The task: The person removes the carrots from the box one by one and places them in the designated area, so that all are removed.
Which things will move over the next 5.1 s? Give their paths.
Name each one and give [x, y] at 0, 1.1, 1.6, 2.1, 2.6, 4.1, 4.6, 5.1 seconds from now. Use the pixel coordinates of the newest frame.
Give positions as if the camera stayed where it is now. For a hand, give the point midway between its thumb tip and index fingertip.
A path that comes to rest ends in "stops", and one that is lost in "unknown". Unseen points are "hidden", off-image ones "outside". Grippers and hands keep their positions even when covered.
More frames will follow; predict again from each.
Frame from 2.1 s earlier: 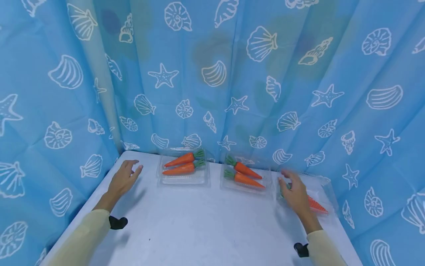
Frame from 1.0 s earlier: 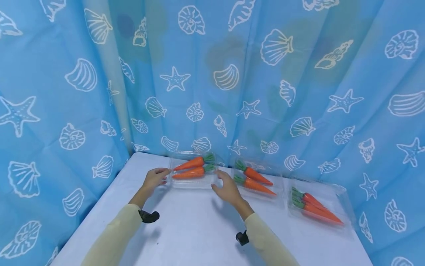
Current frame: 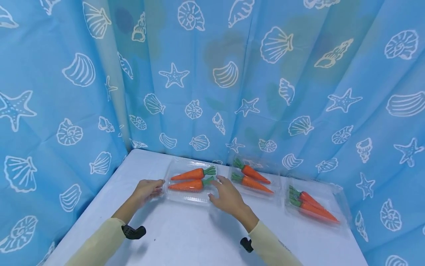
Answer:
left hand: [168, 180] [164, 186] [164, 188] [165, 189] [166, 187] [171, 188] [168, 189] [166, 185]
right hand: [212, 187] [196, 192] [196, 192] [196, 193] [197, 194] [200, 192] [190, 193] [190, 192]

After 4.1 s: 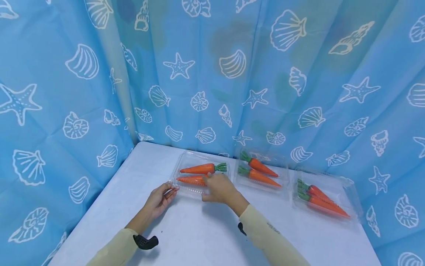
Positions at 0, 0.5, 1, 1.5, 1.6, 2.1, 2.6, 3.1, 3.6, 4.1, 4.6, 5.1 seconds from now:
clear plastic clamshell box: [199, 176] [198, 174] [198, 173] [198, 173] [198, 172] [198, 172] [198, 171] [199, 172] [199, 172] [198, 170] [195, 167] [193, 167]
orange toy carrot with green top: [203, 168] [201, 168] [202, 167] [201, 167] [200, 166] [199, 167] [200, 166] [201, 166] [200, 166] [198, 163] [193, 159] [190, 159]
orange toy carrot with green top: [196, 180] [189, 181] [189, 180] [189, 179] [190, 179] [182, 180] [206, 176] [204, 177] [201, 176] [201, 174] [197, 170] [195, 167]
right hand: [206, 186] [196, 187] [197, 185] [197, 186] [197, 186] [192, 184] [185, 184] [182, 185] [179, 185] [178, 179] stops

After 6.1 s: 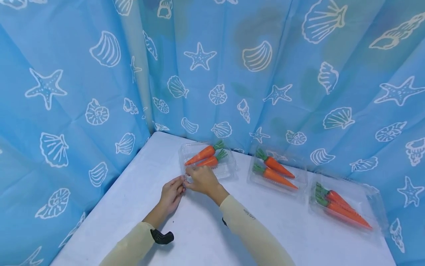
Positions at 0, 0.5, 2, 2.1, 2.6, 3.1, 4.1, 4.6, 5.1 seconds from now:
orange toy carrot with green top: [209, 163] [209, 163] [204, 165] [204, 165] [203, 165] [203, 166] [203, 167] [202, 168] [198, 172]
left hand: [189, 175] [189, 174] [207, 172] [209, 172] [211, 174] [212, 174] [209, 175] [206, 177] [203, 181]
right hand: [191, 176] [193, 174] [219, 168] [218, 169] [217, 169] [219, 171] [219, 168] [222, 151] [227, 137]

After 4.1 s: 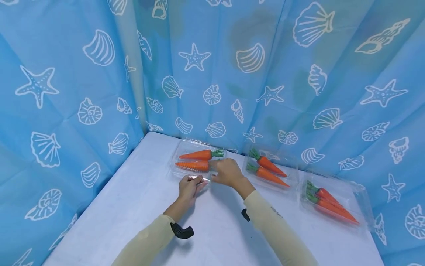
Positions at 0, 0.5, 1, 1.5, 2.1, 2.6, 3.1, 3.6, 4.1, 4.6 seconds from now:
clear plastic clamshell box: [197, 160] [196, 162] [194, 163] [195, 165] [193, 164] [189, 170] [182, 174] [176, 176] [170, 174] [159, 170]
orange toy carrot with green top: [201, 155] [199, 157] [196, 160] [198, 162] [195, 161] [191, 168] [185, 170] [176, 173] [169, 172] [158, 166]
orange toy carrot with green top: [198, 166] [197, 168] [193, 171] [195, 173] [192, 172] [187, 180] [181, 183] [172, 186] [164, 183] [153, 178]
left hand: [204, 175] [201, 177] [198, 181] [197, 182] [196, 184] [190, 190] [184, 194] [174, 198] [154, 188] [141, 183]
right hand: [213, 168] [216, 150] [222, 137] [228, 141] [226, 140] [221, 160] [215, 162] [207, 165] [202, 165] [191, 160]

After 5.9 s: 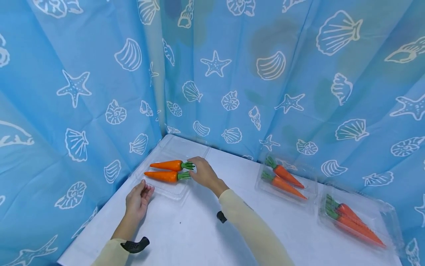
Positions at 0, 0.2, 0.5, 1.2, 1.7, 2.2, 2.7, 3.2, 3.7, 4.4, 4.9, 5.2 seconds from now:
orange toy carrot with green top: [172, 166] [172, 166] [172, 166] [183, 162] [200, 164] [211, 192] [212, 190] [206, 184] [206, 184] [211, 176] stops
left hand: [150, 178] [151, 178] [151, 178] [135, 167] [141, 166] stops
right hand: [192, 165] [193, 165] [194, 163] [201, 154] [223, 149] [219, 166] [220, 169] [215, 173] [210, 174] [219, 167] stops

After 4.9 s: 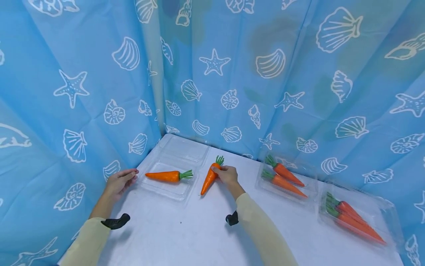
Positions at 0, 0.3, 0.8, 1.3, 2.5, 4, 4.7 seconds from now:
right hand: [219, 167] [218, 168] [217, 168] [215, 168] [214, 171] [218, 169] [212, 160]

